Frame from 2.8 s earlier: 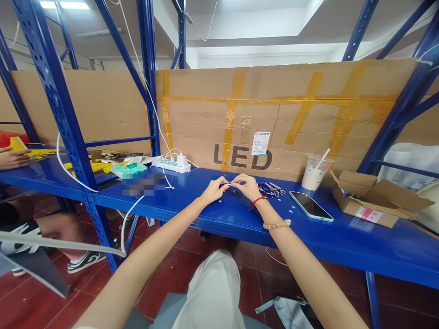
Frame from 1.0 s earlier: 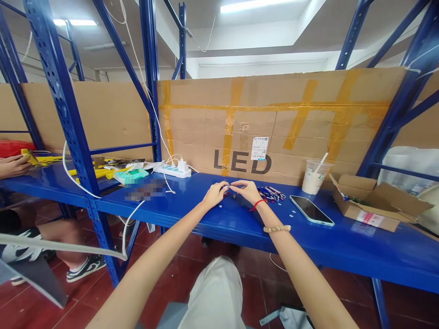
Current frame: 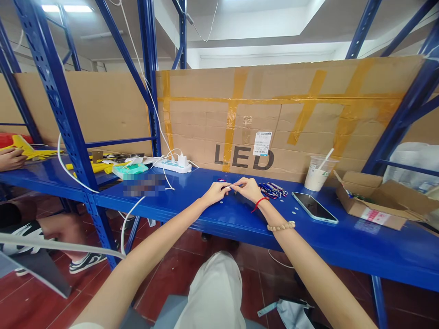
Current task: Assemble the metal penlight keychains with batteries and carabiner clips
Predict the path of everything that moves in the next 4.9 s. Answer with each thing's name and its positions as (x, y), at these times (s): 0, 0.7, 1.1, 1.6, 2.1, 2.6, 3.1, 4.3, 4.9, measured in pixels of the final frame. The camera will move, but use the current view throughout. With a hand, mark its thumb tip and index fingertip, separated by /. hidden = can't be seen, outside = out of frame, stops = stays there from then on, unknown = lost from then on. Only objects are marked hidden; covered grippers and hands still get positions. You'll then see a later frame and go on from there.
blue metal penlight body: (227, 187) (225, 183) (225, 184) (226, 184) (225, 184) (225, 183) (227, 185) (228, 186) (219, 179)
left hand: (230, 187)/(235, 187) (229, 184)/(231, 181) (230, 184)/(231, 182) (231, 185)/(230, 184) (232, 186)/(229, 183) (230, 185)/(230, 183) (230, 185)/(233, 185) (232, 187)/(237, 187) (223, 178)/(223, 179)

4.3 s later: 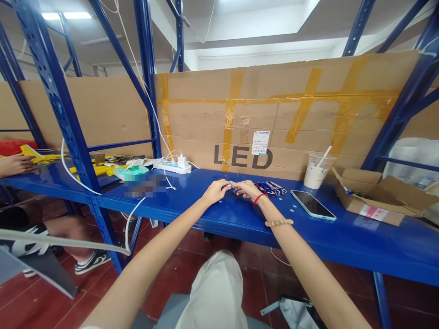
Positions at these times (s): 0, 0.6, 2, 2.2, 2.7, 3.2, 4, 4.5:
blue metal penlight body: (227, 186) (218, 179) (209, 177) (209, 177) (209, 176) (211, 176) (218, 182) (221, 182)
left hand: (231, 186)/(235, 186) (221, 177)/(222, 178) (211, 178)/(212, 175) (211, 179)/(212, 175) (211, 180)/(212, 175) (214, 179)/(213, 177) (225, 183)/(219, 184) (224, 185)/(221, 185)
right hand: (228, 182)/(234, 189) (232, 191)/(234, 192) (223, 190)/(225, 184) (223, 191)/(224, 185) (214, 181)/(216, 181) (223, 178)/(223, 180) (230, 183)/(227, 177) (226, 189)/(223, 186)

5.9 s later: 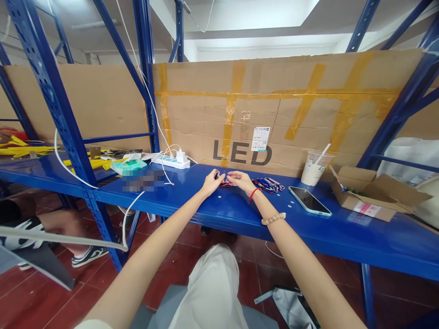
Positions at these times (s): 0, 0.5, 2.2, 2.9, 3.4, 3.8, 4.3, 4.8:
left hand: (225, 174)/(219, 178) (224, 173)/(220, 177) (222, 177)/(221, 179) (226, 176)/(230, 180) (223, 173)/(224, 179) stops

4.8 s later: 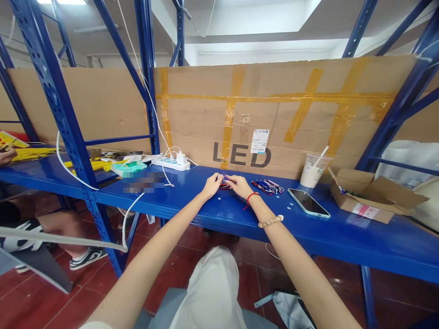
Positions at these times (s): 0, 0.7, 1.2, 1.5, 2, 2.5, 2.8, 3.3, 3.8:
right hand: (226, 180)/(222, 176) (225, 182)/(222, 179) (230, 174)/(226, 169) (228, 175)/(225, 170) (227, 176)/(223, 172) (225, 180)/(223, 175) (226, 182)/(225, 184) (226, 181)/(222, 178) (226, 185)/(227, 188)

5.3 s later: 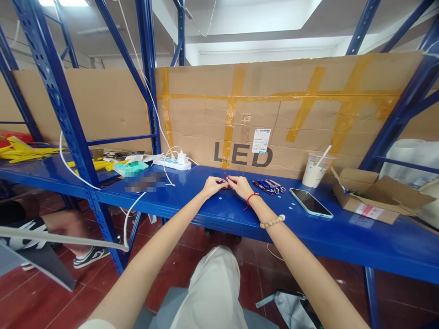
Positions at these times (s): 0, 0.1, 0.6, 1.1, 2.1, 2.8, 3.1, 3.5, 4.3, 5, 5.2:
penlight end cap with carabiner clip: (228, 179) (229, 179) (236, 178) (239, 180) hidden hidden hidden hidden hidden hidden hidden
right hand: (228, 179)/(224, 183) (228, 180)/(225, 184) (236, 176)/(233, 183) (239, 179)/(236, 182) (232, 173)/(230, 174) (228, 178)/(228, 177) (228, 178)/(228, 178) (228, 181)/(228, 180) (229, 179)/(231, 182) (233, 190)/(234, 190) (231, 182)/(231, 184)

